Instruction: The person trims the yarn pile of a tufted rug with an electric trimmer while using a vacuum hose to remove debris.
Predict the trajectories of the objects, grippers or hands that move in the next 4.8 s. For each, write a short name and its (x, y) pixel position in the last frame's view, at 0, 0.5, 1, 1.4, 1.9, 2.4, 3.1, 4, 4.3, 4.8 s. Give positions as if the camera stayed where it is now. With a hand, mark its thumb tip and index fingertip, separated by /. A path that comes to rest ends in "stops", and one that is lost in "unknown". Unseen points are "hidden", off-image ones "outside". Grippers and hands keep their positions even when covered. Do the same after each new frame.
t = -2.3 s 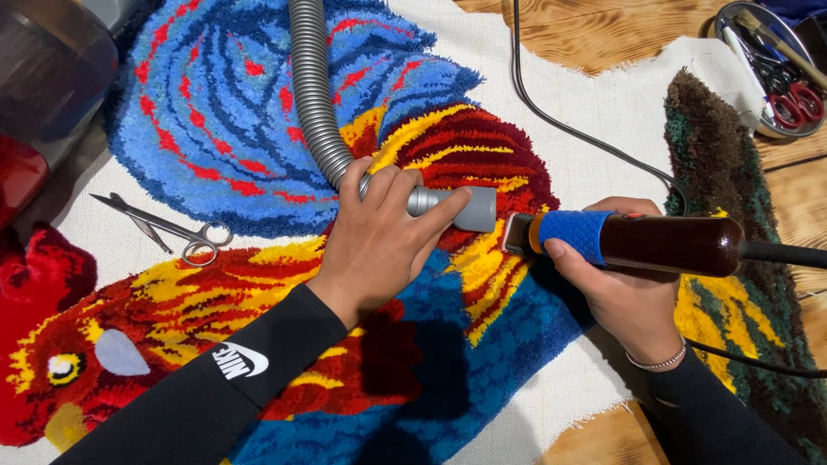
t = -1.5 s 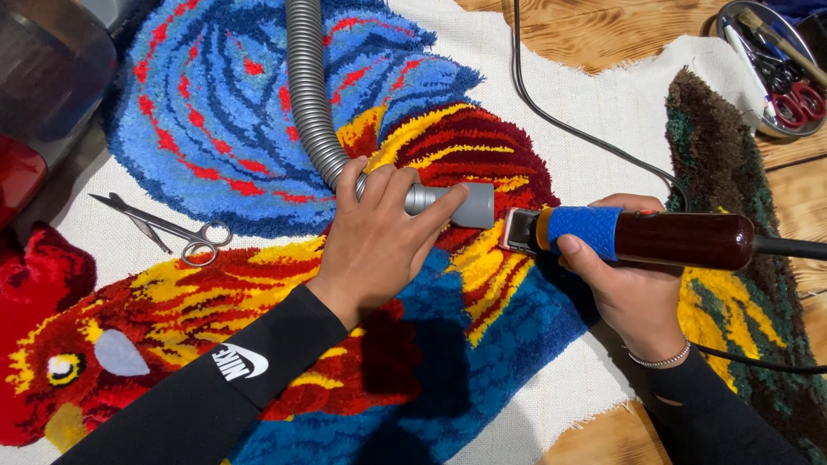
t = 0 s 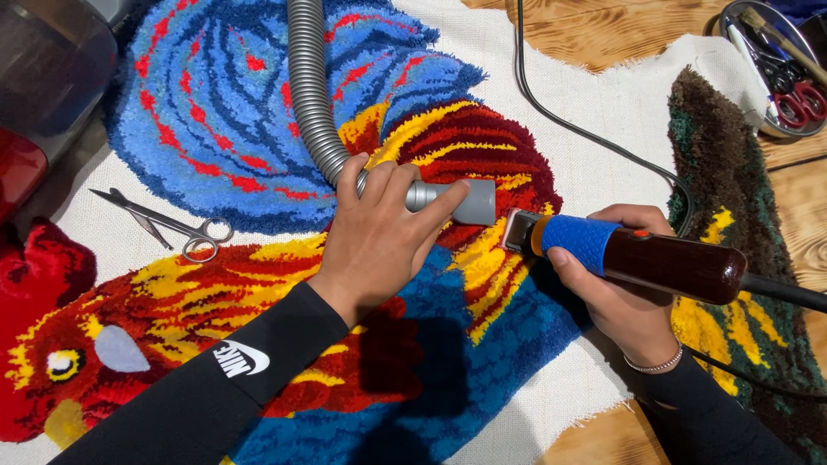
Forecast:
dark red electric trimmer with blue grip tape: (623, 253) (627, 240) (622, 239) (715, 187) (719, 171) (712, 173) (638, 159) (628, 157) (634, 152) (620, 161)
gray ribbed vacuum hose with nozzle: (318, 132) (317, 132) (316, 131) (326, 117) (355, 78) (363, 69) (315, 93) (323, 100) stops
left hand: (441, 225)/(466, 183) (438, 225)/(466, 181) (438, 224)/(465, 181) (454, 229)/(486, 186) (493, 200)/(525, 163) (489, 223)/(526, 186) (442, 249)/(479, 209) (451, 253)/(485, 213) stops
right hand: (553, 256)/(597, 220) (563, 242)/(605, 211) (559, 242)/(597, 213) (658, 193)/(676, 181) (694, 165)/(687, 172) (654, 180)/(668, 170) (594, 188)/(607, 150) (587, 192)/(598, 151) (594, 188)/(605, 143) (579, 198)/(588, 158)

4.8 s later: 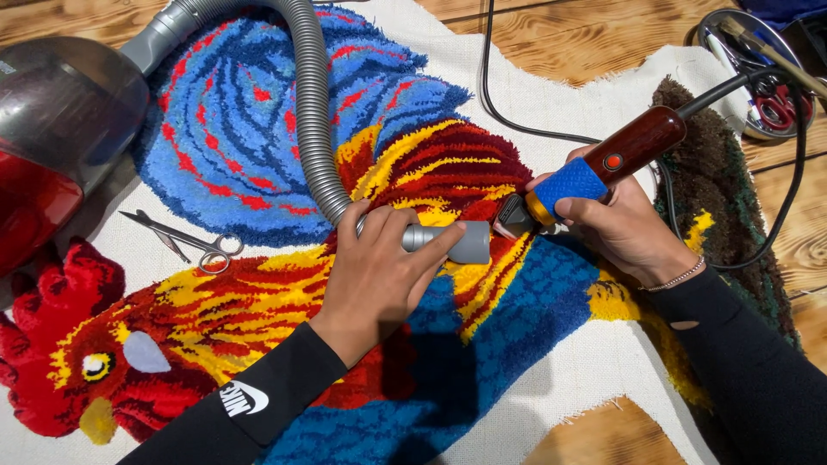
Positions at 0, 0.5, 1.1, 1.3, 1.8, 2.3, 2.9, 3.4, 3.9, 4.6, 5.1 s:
dark red electric trimmer with blue grip tape: (594, 169) (595, 172) (601, 181) (598, 183) (599, 175) (601, 175) (583, 190) (591, 179) (592, 184) (608, 172) (661, 151)
gray ribbed vacuum hose with nozzle: (314, 127) (311, 128) (311, 129) (311, 129) (311, 130) (310, 132) (294, 131) (294, 132) (295, 132) (304, 132) (328, 108)
left hand: (436, 262)/(466, 224) (432, 264)/(461, 228) (430, 267)/(459, 229) (430, 267)/(460, 230) (430, 268)/(459, 231) (431, 270)/(458, 231) (415, 270)/(437, 235) (416, 271)/(438, 234) (417, 271)/(439, 234) (429, 271)/(451, 235) (456, 233)/(476, 197)
right hand: (557, 206)/(566, 168) (555, 207)/(567, 172) (565, 214)/(574, 170) (563, 216)/(568, 174) (559, 207)/(575, 168) (558, 207)/(574, 171) (545, 219)/(559, 187) (546, 206)/(561, 191) (549, 210)/(560, 198) (571, 185)/(579, 185) (624, 150)/(630, 157)

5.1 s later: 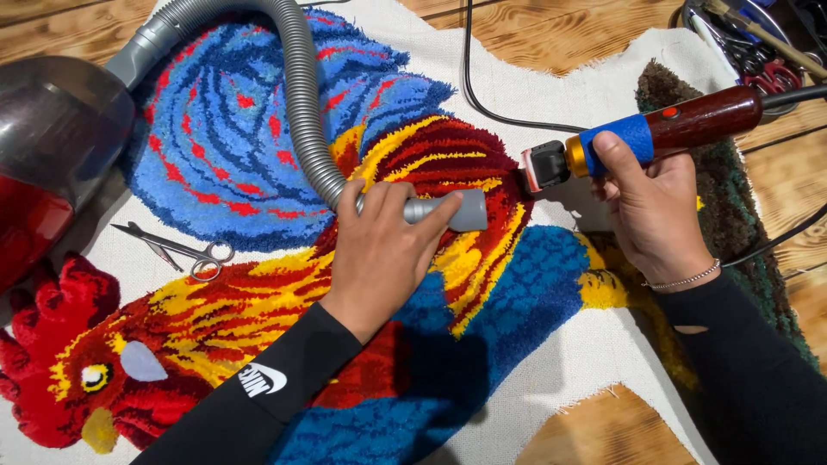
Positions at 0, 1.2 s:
dark red electric trimmer with blue grip tape: (642, 138) (666, 140)
gray ribbed vacuum hose with nozzle: (305, 114) (347, 66)
left hand: (441, 231)/(459, 194) (460, 220)/(491, 211)
right hand: (605, 139)/(612, 145) (628, 138)/(637, 145)

